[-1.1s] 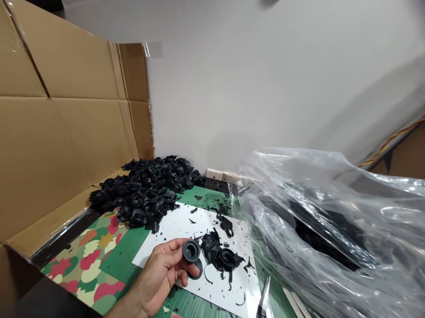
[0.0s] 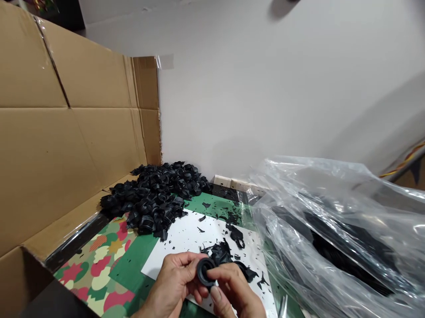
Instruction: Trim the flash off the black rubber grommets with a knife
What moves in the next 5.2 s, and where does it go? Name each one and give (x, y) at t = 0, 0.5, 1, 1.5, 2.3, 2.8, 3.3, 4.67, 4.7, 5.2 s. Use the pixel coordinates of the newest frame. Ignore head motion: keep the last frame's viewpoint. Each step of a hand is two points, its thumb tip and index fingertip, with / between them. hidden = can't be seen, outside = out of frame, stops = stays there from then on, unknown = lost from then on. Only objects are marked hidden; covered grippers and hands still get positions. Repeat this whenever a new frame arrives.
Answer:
black rubber grommet: (207, 271) (202, 267) (203, 270) (208, 273) (210, 280) (214, 280) (219, 282) (218, 279) (218, 279) (219, 283)
left hand: (207, 256)/(208, 260) (205, 254)/(206, 258) (203, 253)/(204, 257) (207, 255)/(207, 262) (202, 268)/(209, 279) (206, 274)/(207, 289) (210, 275)/(213, 291) (202, 269)/(212, 282) (203, 269)/(211, 284) (207, 276)/(211, 293)

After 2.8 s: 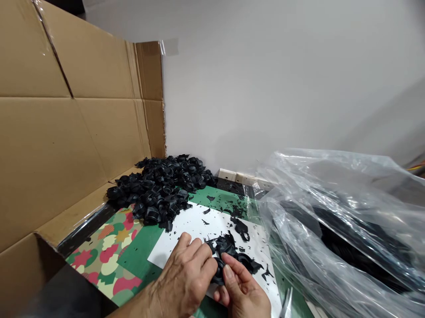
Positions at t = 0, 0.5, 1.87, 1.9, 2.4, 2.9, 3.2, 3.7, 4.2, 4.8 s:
black rubber grommet: (218, 269) (223, 271) (223, 268) (223, 268) (224, 272) (233, 274) (229, 271) (226, 269) (227, 271) (231, 275)
left hand: (211, 263)/(211, 277) (215, 264)/(217, 279) (207, 258)/(216, 271) (207, 259)/(216, 273) (212, 265)/(216, 281) (210, 248)/(209, 264) (205, 245)/(203, 255) (213, 261)/(220, 273) (215, 264)/(220, 282) (203, 233)/(195, 256)
right hand: (226, 263)/(224, 257) (228, 262)/(228, 257) (231, 261)/(230, 256) (231, 261)/(230, 256) (229, 265)/(231, 260) (241, 262)/(243, 261) (236, 260)/(237, 260) (234, 261)/(233, 259) (230, 262)/(229, 261) (238, 262)/(240, 262)

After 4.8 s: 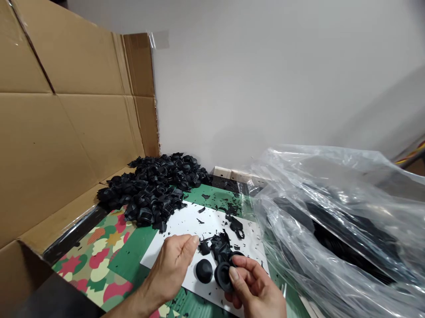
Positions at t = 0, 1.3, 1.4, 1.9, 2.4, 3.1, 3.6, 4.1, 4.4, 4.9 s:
black rubber grommet: (225, 276) (222, 271) (223, 272) (225, 269) (225, 272) (228, 273) (222, 275) (218, 270) (219, 273) (218, 274)
left hand: (196, 235)/(188, 259) (218, 268)/(218, 264) (219, 268)/(219, 264) (213, 261)/(223, 272) (213, 263)/(217, 279) (193, 240)/(193, 247) (225, 268)/(216, 259) (208, 262)/(210, 267) (205, 263)/(213, 277) (205, 266)/(210, 280)
right hand: (232, 263)/(234, 262) (227, 261)/(231, 265) (228, 261)/(233, 266) (234, 261)/(235, 261) (228, 262)/(229, 262) (234, 263)/(236, 264) (227, 262)/(229, 263) (226, 262)/(226, 261) (225, 263)/(225, 261) (223, 264)/(222, 262)

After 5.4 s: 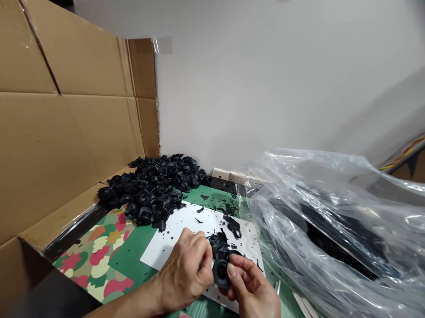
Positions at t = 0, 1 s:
black rubber grommet: (222, 273) (214, 268)
right hand: (228, 260)/(230, 259) (220, 259)/(222, 259)

